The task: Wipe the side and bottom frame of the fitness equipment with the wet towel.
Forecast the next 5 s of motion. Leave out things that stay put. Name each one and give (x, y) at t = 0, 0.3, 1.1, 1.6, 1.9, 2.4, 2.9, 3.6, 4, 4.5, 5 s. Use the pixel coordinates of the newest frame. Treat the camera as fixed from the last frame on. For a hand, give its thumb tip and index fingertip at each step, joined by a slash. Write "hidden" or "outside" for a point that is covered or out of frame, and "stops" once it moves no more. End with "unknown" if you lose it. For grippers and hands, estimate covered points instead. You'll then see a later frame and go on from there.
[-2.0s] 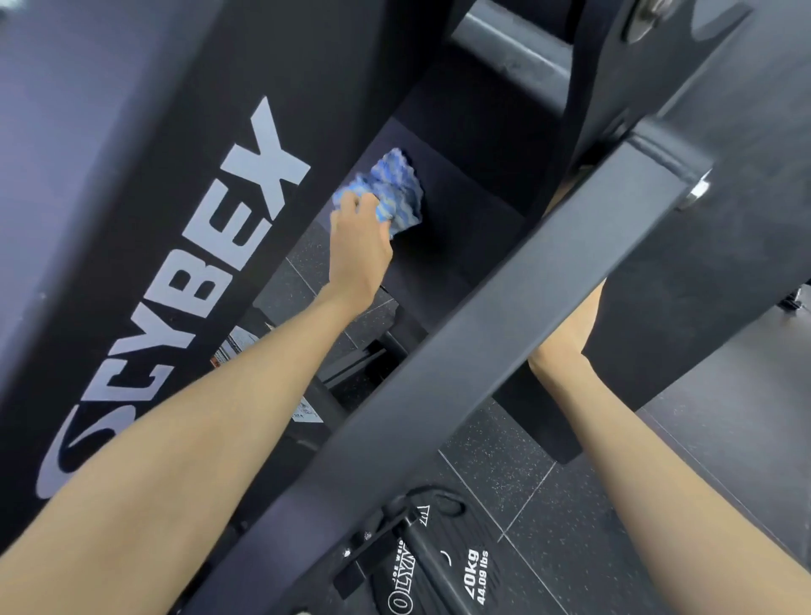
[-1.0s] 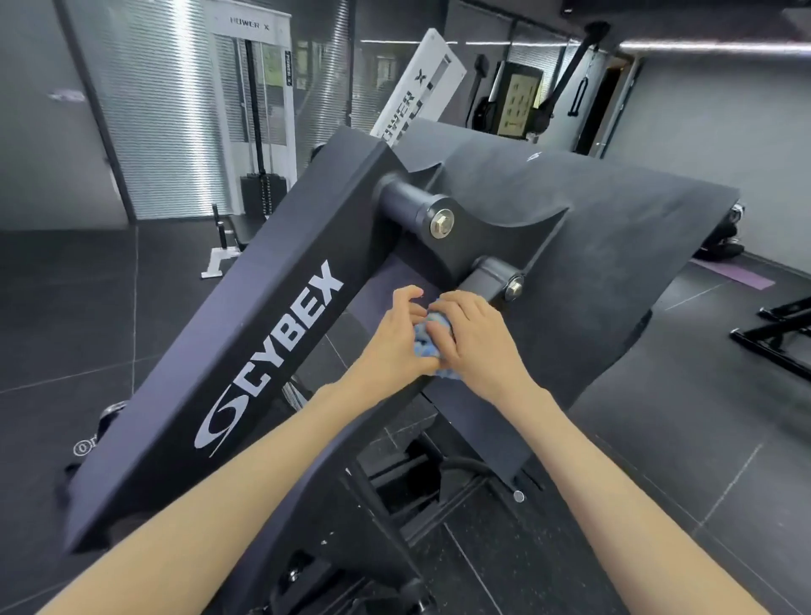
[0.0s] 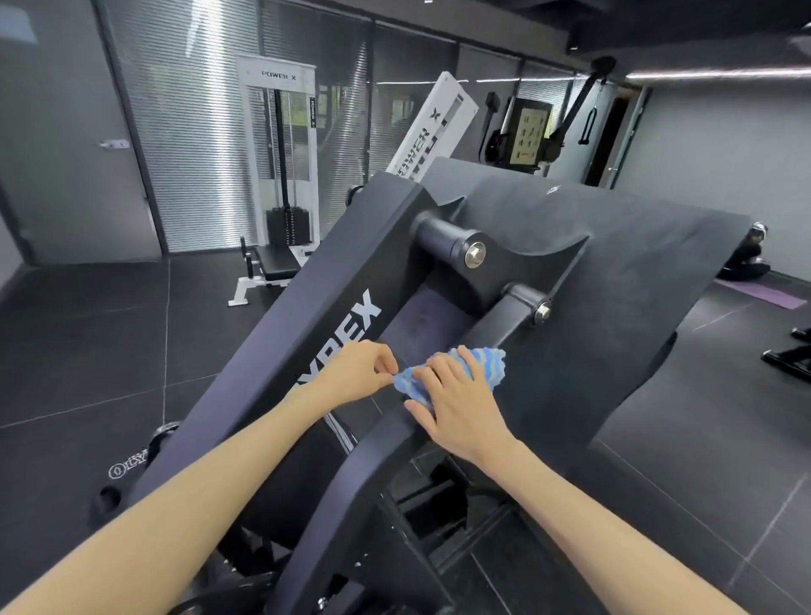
blue and white striped towel: (454, 375) (473, 357) (405, 414) (339, 527) (337, 535) (334, 525) (469, 386) (486, 367) (474, 391) (468, 396) (490, 366)
left hand: (388, 375)/(393, 372) (365, 369)/(373, 372) (298, 429)/(313, 426) (254, 475)/(270, 471) (229, 486)/(250, 483) (256, 453)/(275, 453) (384, 373)/(409, 373) (483, 364)/(486, 324) (464, 350)/(483, 324) stops
right hand: (415, 392)/(426, 383) (436, 357)/(433, 354) (368, 420)/(365, 422) (306, 563)/(305, 554) (317, 581)/(307, 559) (310, 534)/(294, 525) (489, 366)/(474, 355) (494, 367)/(513, 348) (503, 359)/(474, 366) (504, 360)/(472, 363) (527, 353)/(546, 337)

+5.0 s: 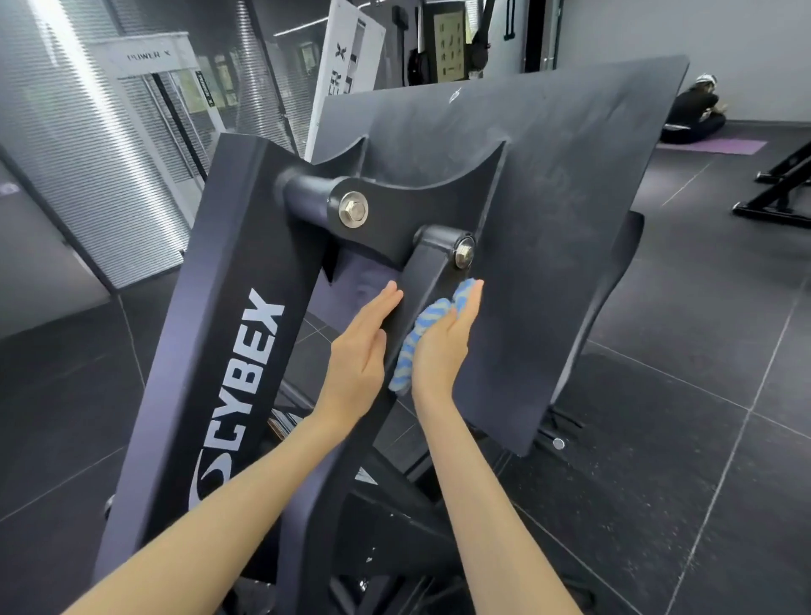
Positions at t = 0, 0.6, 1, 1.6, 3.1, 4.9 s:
blue and white striped towel: (424, 332) (417, 350) (381, 414) (336, 502) (320, 572) (339, 486)
left hand: (379, 332)/(398, 290) (377, 332)/(397, 290) (371, 330)/(392, 295) (321, 399)/(341, 400) (284, 564)/(295, 563) (309, 585)/(292, 602)
right hand: (460, 305)/(479, 278) (455, 295)/(427, 300) (417, 369)/(389, 385) (376, 441)/(341, 467) (346, 528)/(319, 539) (303, 515)/(291, 496)

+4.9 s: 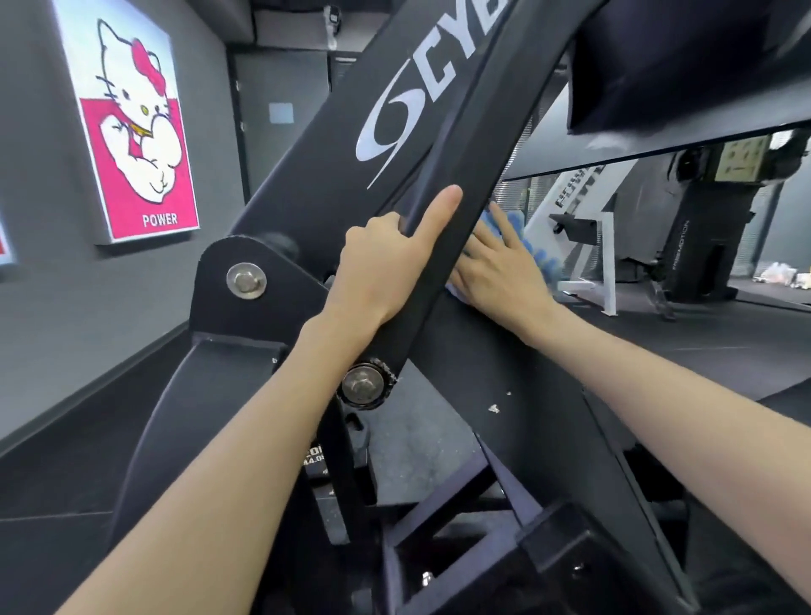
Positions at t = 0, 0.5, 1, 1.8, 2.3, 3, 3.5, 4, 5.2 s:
blue and white striped towel: (509, 250) (498, 248) (485, 246) (503, 241) (506, 268) (488, 401) (510, 410) (521, 324) (659, 510)
left hand: (454, 191)/(409, 252) (453, 186)/(404, 249) (444, 188)/(409, 254) (443, 188)/(400, 254) (442, 185)/(411, 255) (443, 186)/(415, 251) (441, 187)/(419, 247) (439, 193)/(406, 239) (602, 502)/(587, 500)

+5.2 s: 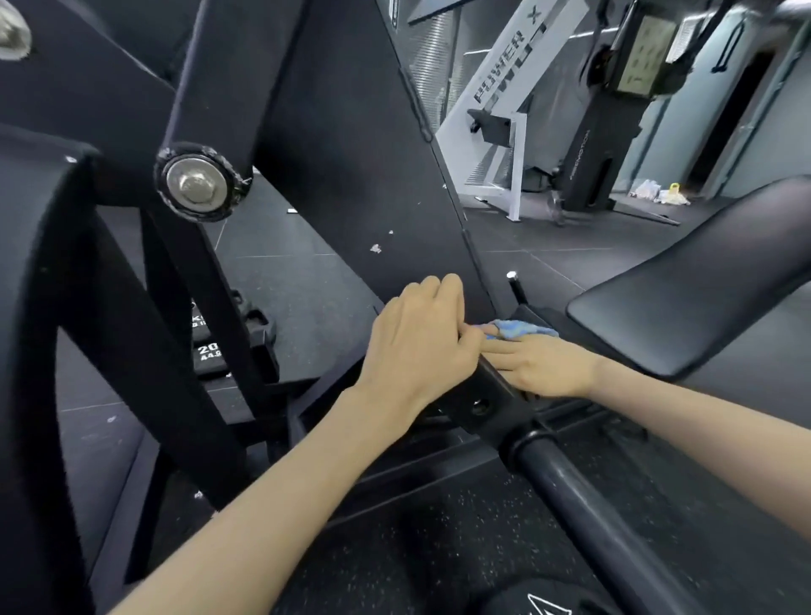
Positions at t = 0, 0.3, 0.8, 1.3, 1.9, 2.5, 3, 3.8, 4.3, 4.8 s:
blue and white striped towel: (517, 331) (501, 284) (493, 246) (503, 330) (449, 324) (462, 327) (488, 365) (485, 415) (454, 486) (423, 414)
left hand: (466, 313)/(453, 313) (462, 318)/(455, 315) (459, 315)/(447, 320) (445, 296)/(440, 313) (409, 258)/(425, 288) (338, 237)/(383, 274) (398, 260)/(427, 295) (419, 302)/(425, 306) (447, 299)/(434, 314) (449, 307)/(434, 317)
right hand: (495, 345)/(472, 351) (468, 311)/(446, 293) (495, 261)/(464, 239) (499, 310)/(471, 302) (469, 312)/(451, 342) (401, 342)/(400, 355) (501, 336)/(483, 341) (468, 448)/(476, 375) (470, 455)/(472, 430) (433, 415)/(415, 424)

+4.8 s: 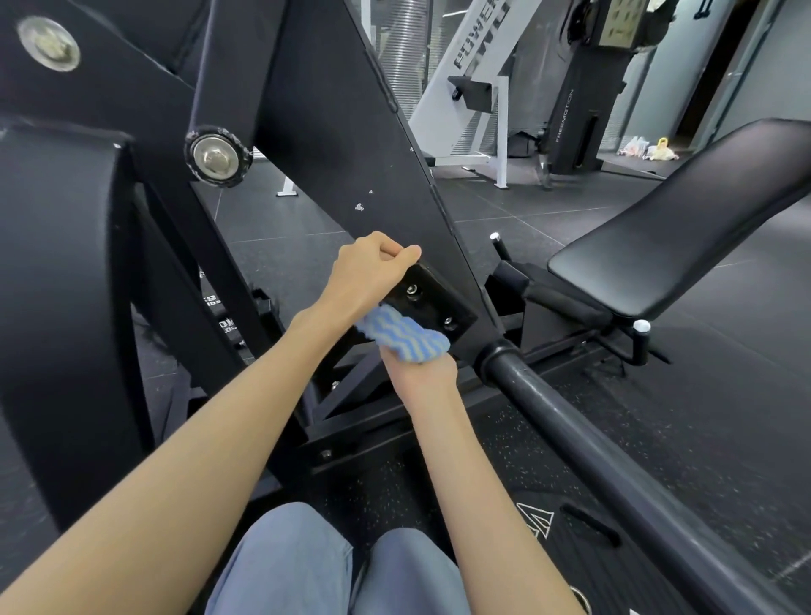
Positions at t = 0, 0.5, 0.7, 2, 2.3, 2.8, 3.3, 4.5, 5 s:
blue and white striped towel: (405, 335) (416, 312) (422, 314) (465, 353) (497, 325) (534, 366) (645, 475) (538, 412) (694, 537)
left hand: (416, 244)/(406, 255) (417, 245)/(406, 255) (417, 244)/(405, 262) (411, 240)/(400, 255) (413, 239)/(403, 254) (414, 236)/(404, 251) (409, 238)/(398, 251) (472, 258)/(486, 235) (636, 413)/(648, 429)
right hand: (412, 333)/(400, 345) (420, 293)/(395, 281) (434, 301)/(408, 295) (454, 371)/(476, 332) (497, 374)/(502, 302) (490, 371)/(527, 348) (605, 440)/(635, 455) (535, 364)/(541, 391) (646, 465)/(677, 522)

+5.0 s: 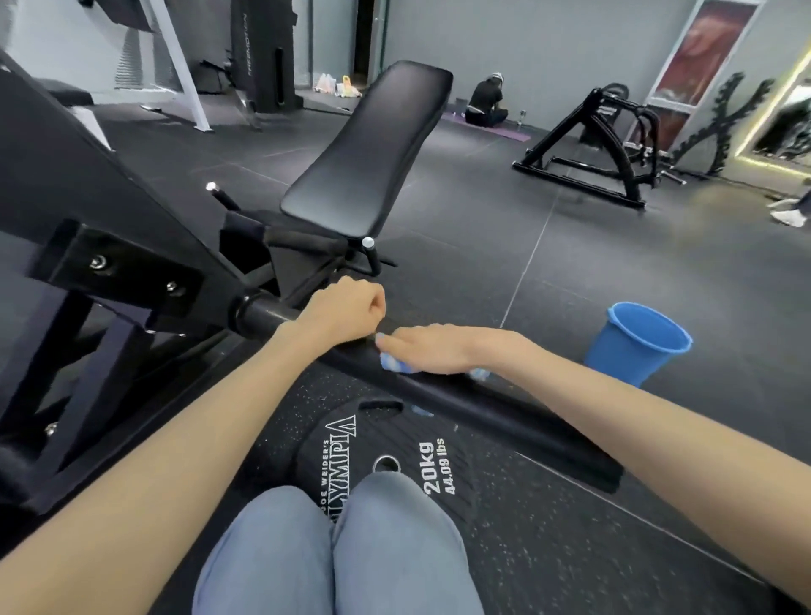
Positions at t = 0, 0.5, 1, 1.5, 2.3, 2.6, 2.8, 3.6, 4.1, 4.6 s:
blue and white striped towel: (418, 369) (508, 403) (525, 406) (518, 411) (415, 374) (346, 341) (327, 335) (380, 368) (475, 406) (539, 423)
left hand: (369, 306)/(380, 314) (402, 316)/(403, 326) (400, 315)/(402, 324) (403, 314)/(402, 324) (327, 281)/(340, 277) (217, 272)/(224, 268) (220, 285)/(220, 284) (216, 280)/(211, 285) (220, 287)/(213, 286) (224, 286)/(217, 285)
right hand: (381, 339)/(408, 365) (461, 391)/(463, 409) (428, 409)/(478, 375) (486, 466)/(500, 389) (395, 364)/(379, 340) (326, 341)/(309, 304) (306, 341)/(305, 320) (366, 390)/(352, 381) (446, 420)/(426, 426) (479, 431)/(500, 438)

